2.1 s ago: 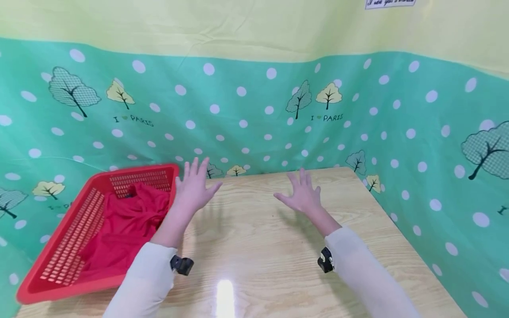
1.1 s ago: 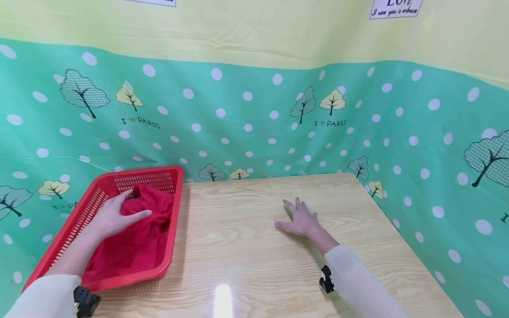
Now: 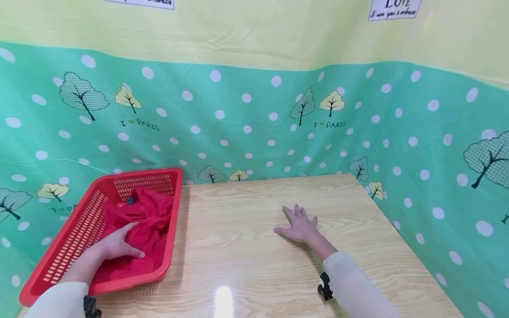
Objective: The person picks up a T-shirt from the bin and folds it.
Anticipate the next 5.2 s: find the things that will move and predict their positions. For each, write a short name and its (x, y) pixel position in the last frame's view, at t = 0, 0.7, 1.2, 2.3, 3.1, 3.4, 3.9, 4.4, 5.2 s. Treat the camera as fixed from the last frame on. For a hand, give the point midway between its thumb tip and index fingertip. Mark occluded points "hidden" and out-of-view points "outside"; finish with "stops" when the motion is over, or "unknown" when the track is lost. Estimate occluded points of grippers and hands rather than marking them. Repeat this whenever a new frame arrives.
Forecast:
red T-shirt: (139, 230) (136, 239) (137, 220) (218, 191) (257, 232) (267, 231) (265, 232) (269, 241) (264, 243)
left hand: (135, 238) (131, 227) (123, 192) (207, 162) (258, 204) (250, 202) (239, 196) (250, 205) (234, 210)

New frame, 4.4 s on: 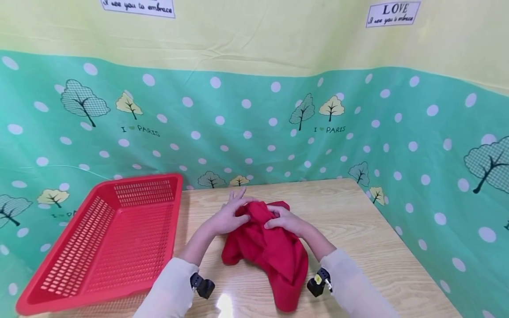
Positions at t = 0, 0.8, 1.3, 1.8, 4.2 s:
red T-shirt: (268, 247) (264, 250) (258, 256) (265, 259) (275, 232)
left hand: (250, 210) (234, 215) (223, 222) (232, 237) (191, 171)
right hand: (258, 220) (277, 218) (304, 213) (330, 218) (352, 179)

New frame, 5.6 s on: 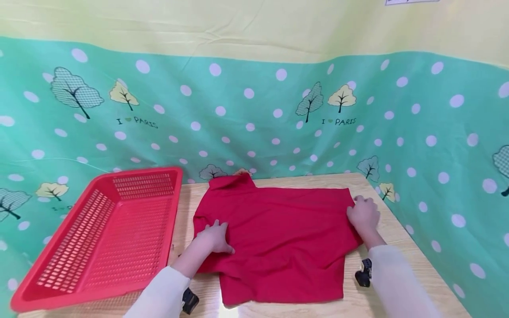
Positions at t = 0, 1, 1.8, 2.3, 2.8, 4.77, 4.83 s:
red T-shirt: (274, 238) (271, 237) (273, 237) (273, 231) (271, 229) (289, 253) (289, 253)
left hand: (225, 241) (226, 253) (244, 310) (241, 281) (235, 278) (227, 310) (228, 313)

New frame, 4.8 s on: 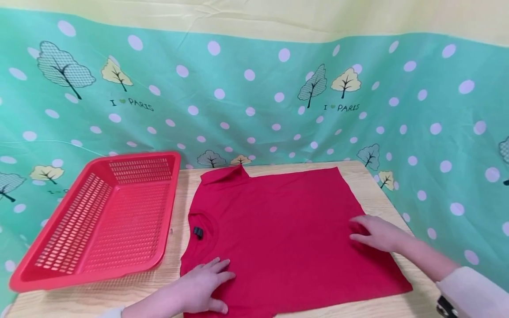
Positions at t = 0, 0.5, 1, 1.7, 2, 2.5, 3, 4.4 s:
left hand: (226, 299) (230, 304) (241, 293) (232, 185) (217, 173) (206, 169) (207, 170) (211, 175)
right hand: (352, 237) (334, 233) (333, 232) (274, 228) (275, 230) (311, 188) (328, 174) (337, 183)

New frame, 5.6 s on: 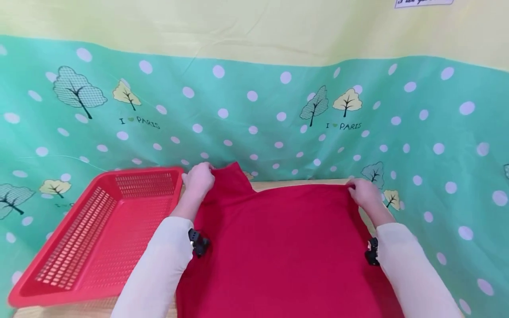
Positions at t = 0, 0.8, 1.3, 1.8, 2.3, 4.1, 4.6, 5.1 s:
red T-shirt: (286, 250) (294, 266) (293, 269) (293, 272) (294, 272) hidden (289, 273) (287, 272)
left hand: (206, 174) (217, 241) (207, 270) (203, 286) (204, 294) unknown
right hand: (347, 187) (360, 209) (368, 222) (374, 236) (373, 245) unknown

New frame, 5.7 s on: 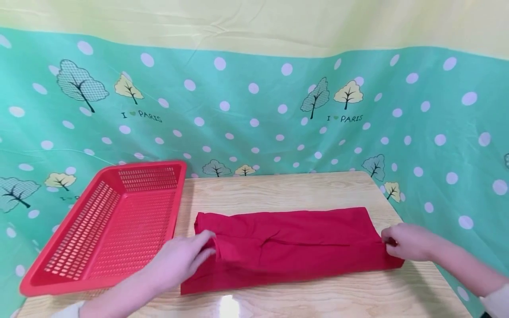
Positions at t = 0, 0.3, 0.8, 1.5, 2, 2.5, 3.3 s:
red T-shirt: (288, 248) (289, 244) (287, 239) (285, 239) (287, 238) (288, 237) (287, 233)
left hand: (211, 251) (206, 224) (205, 205) (206, 204) (209, 239) (221, 261) (220, 253)
right hand: (389, 253) (380, 236) (363, 217) (353, 218) (353, 218) (357, 212) (364, 217)

